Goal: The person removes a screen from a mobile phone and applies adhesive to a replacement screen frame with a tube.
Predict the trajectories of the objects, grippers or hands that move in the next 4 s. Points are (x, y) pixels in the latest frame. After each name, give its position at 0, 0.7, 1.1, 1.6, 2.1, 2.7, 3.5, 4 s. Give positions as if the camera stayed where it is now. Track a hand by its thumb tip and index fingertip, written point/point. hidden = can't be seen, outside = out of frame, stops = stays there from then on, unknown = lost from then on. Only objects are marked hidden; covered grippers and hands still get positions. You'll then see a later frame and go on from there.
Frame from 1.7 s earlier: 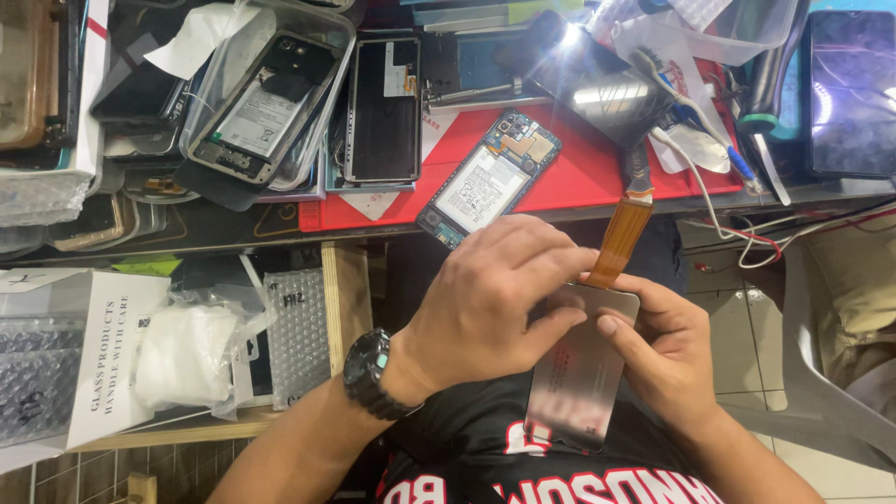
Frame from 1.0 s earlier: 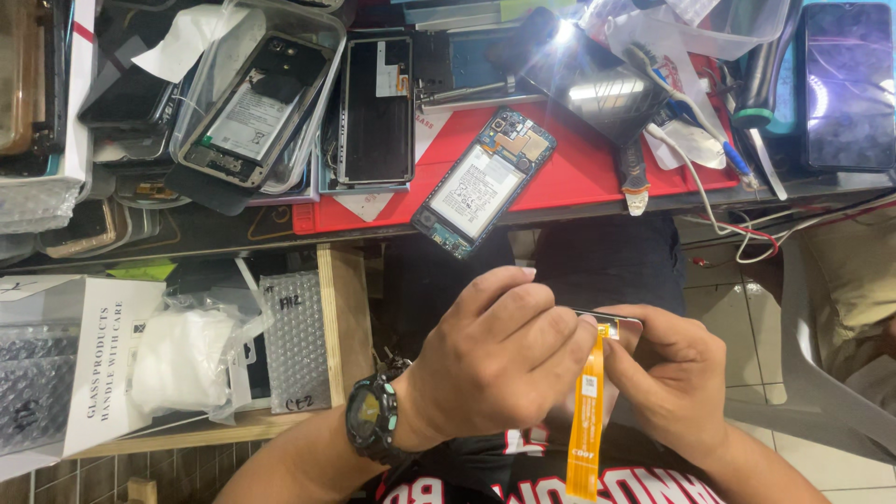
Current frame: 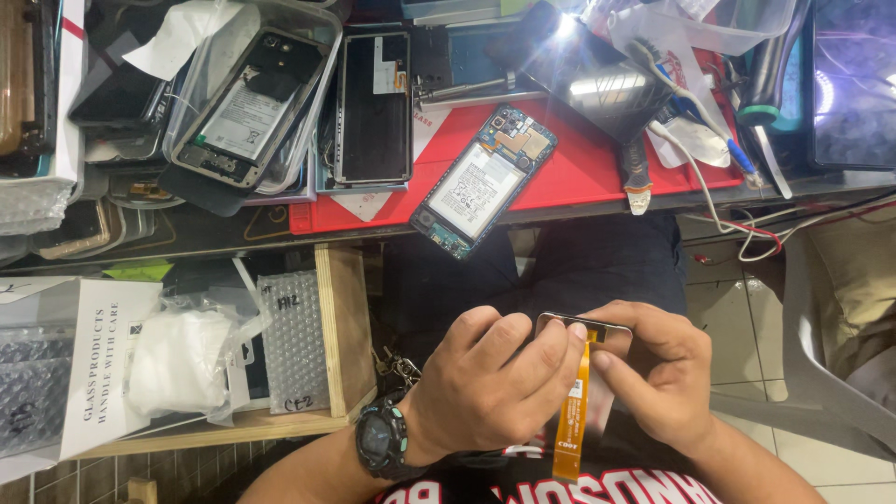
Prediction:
left hand: (570, 367)/(577, 326) (566, 356)/(584, 319) (546, 333)/(580, 292) (559, 328)/(578, 304) (574, 326)/(595, 307) (559, 322)/(568, 299) (557, 326)/(577, 297) (559, 321)/(572, 293)
right hand: (600, 354)/(586, 324) (621, 316)/(593, 318) (642, 304)/(596, 300) (631, 292)/(588, 291) (623, 295)/(583, 293) (611, 307)/(575, 303) (587, 326)/(577, 308) (590, 319)/(576, 306)

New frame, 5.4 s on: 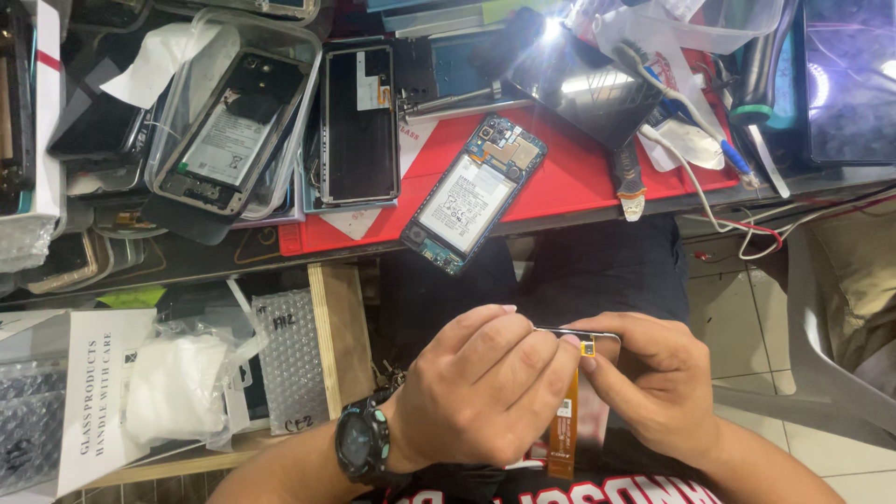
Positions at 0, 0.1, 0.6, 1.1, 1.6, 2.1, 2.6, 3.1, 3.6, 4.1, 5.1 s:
left hand: (551, 369)/(568, 334) (549, 379)/(568, 341) (551, 386)/(562, 354) (552, 380)/(564, 351) (551, 383)/(566, 348) (558, 383)/(565, 342) (550, 365)/(563, 328) (568, 308)/(553, 280) (562, 332)/(552, 332) (561, 363)/(549, 347) (553, 345)/(546, 324)
right hand: (583, 354)/(573, 329) (584, 360)/(574, 332) (580, 365)/(568, 338) (579, 362)/(565, 338) (583, 362)/(567, 335) (592, 361)/(569, 331) (580, 318)/(575, 322) (587, 319)/(577, 321) (585, 336)/(578, 338) (584, 368)/(574, 353) (570, 367)/(572, 337)

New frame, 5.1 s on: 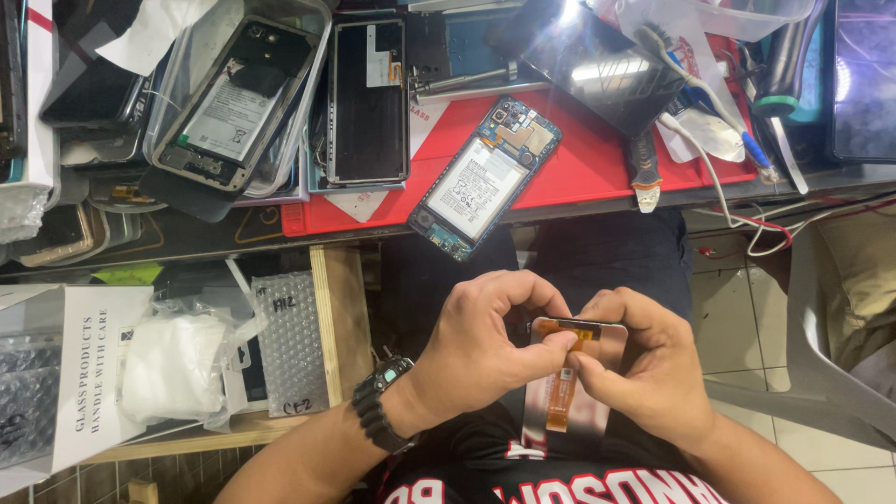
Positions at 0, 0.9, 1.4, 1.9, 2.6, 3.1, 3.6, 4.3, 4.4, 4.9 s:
replacement screen with orange flex cable: (573, 384) (580, 368) (578, 369) (586, 374) (579, 367) (577, 364) (591, 349) (608, 324) (610, 320) (609, 312)
left hand: (566, 338)/(558, 317) (545, 336)/(544, 274) (561, 325)/(549, 311) (553, 329)/(555, 297) (537, 312)/(545, 280) (537, 327)/(539, 290) (568, 371)/(573, 319) (542, 388)/(561, 305) (542, 390)/(560, 307) (571, 412)/(542, 294)
right hand: (579, 361)/(582, 331) (584, 338)/(594, 314) (585, 341)/(590, 315) (593, 360)/(601, 323) (582, 372)/(576, 318) (582, 369)/(577, 312) (627, 303)/(610, 292) (640, 294)/(639, 266) stops

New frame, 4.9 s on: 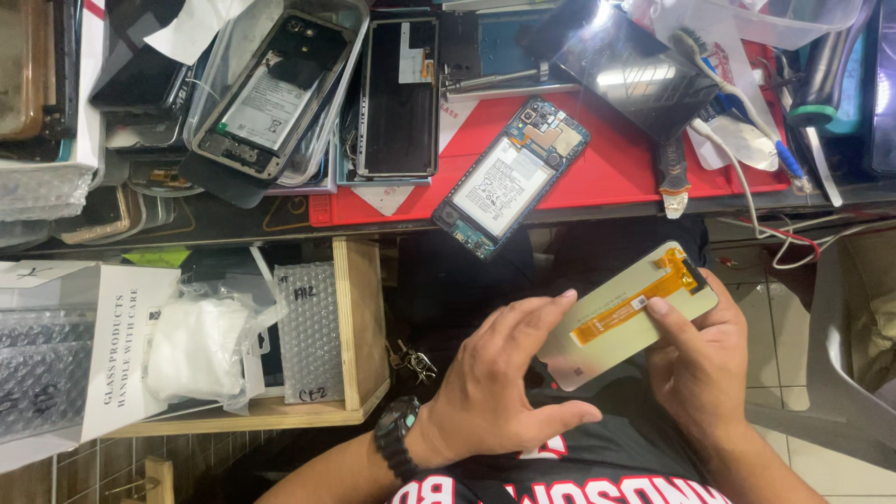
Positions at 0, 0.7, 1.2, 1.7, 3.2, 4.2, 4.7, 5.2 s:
replacement screen with orange flex cable: (626, 316) (631, 290) (649, 265) (577, 169) (557, 167) stops
opened phone frame with battery and circuit board: (510, 175) (519, 176) (499, 205) (469, 279) (490, 267) (510, 302) (535, 307) (550, 316)
left hand: (587, 413)/(563, 294) (548, 214)/(503, 115) (485, 288)/(462, 165) (411, 265)/(482, 248) (455, 257)/(501, 248) (464, 292)/(518, 273) (497, 299)/(488, 307) (510, 307)/(494, 312)
right hand: (656, 301)/(663, 275) (709, 294)/(685, 258) (721, 288)/(705, 260) (609, 232)/(620, 181) (720, 284)/(712, 292) (555, 389)/(541, 378) (571, 379)/(575, 384) (578, 377)/(567, 376)

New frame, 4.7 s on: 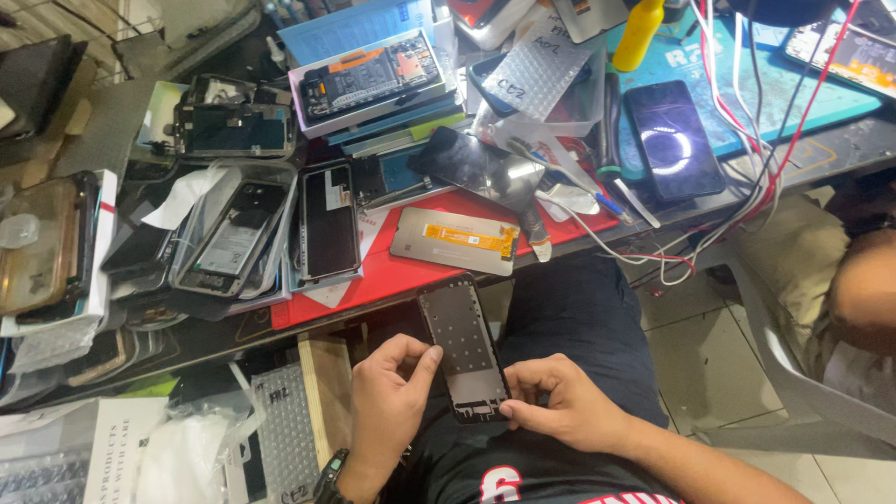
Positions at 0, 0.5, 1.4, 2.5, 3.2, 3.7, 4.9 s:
opened phone frame with battery and circuit board: (463, 351) (475, 356) (470, 363) (471, 380) (463, 378) (468, 371) (472, 343)
left hand: (435, 351)/(432, 361) (437, 350)/(427, 357) (426, 349)/(411, 295) (366, 292)/(369, 299) (406, 323)/(407, 324) (398, 327)/(400, 313) (458, 390)/(450, 338)
right hand: (503, 408)/(511, 414) (517, 411)/(510, 414) (520, 414)/(515, 422) (520, 429)/(508, 432) (519, 423)/(514, 431) (528, 412)/(520, 421) (518, 391)/(500, 398)

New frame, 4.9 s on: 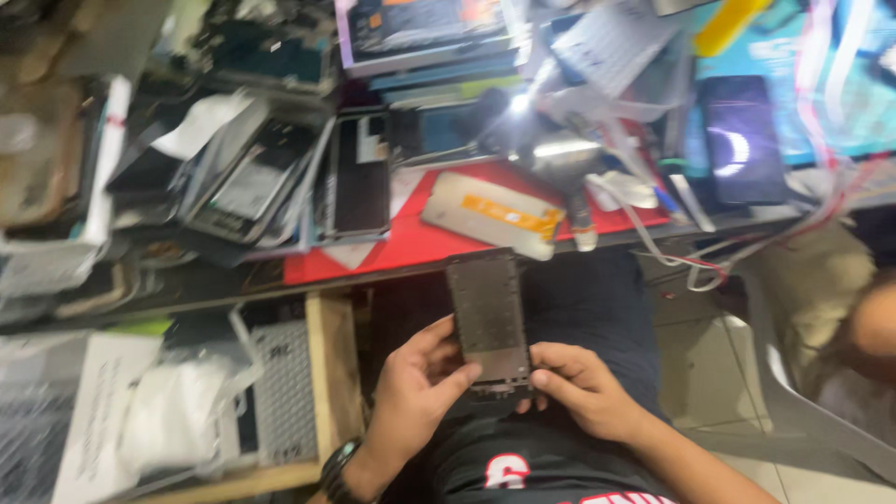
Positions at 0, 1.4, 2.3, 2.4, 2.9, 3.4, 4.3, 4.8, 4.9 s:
left hand: (473, 371)/(466, 316) (491, 368)/(482, 334) (492, 374)/(482, 339) (491, 374)/(481, 339) (484, 373)/(480, 342) (471, 365)/(486, 340) (463, 367)/(478, 344) (457, 366)/(473, 338) (457, 365)/(471, 338)
right hand: (534, 375)/(513, 380) (541, 375)/(526, 382) (541, 388)/(542, 392) (542, 388)/(543, 390) (539, 387)/(548, 396) (542, 382)/(538, 391) (817, 350)/(781, 341) (832, 352)/(804, 341) (833, 348)/(807, 336)

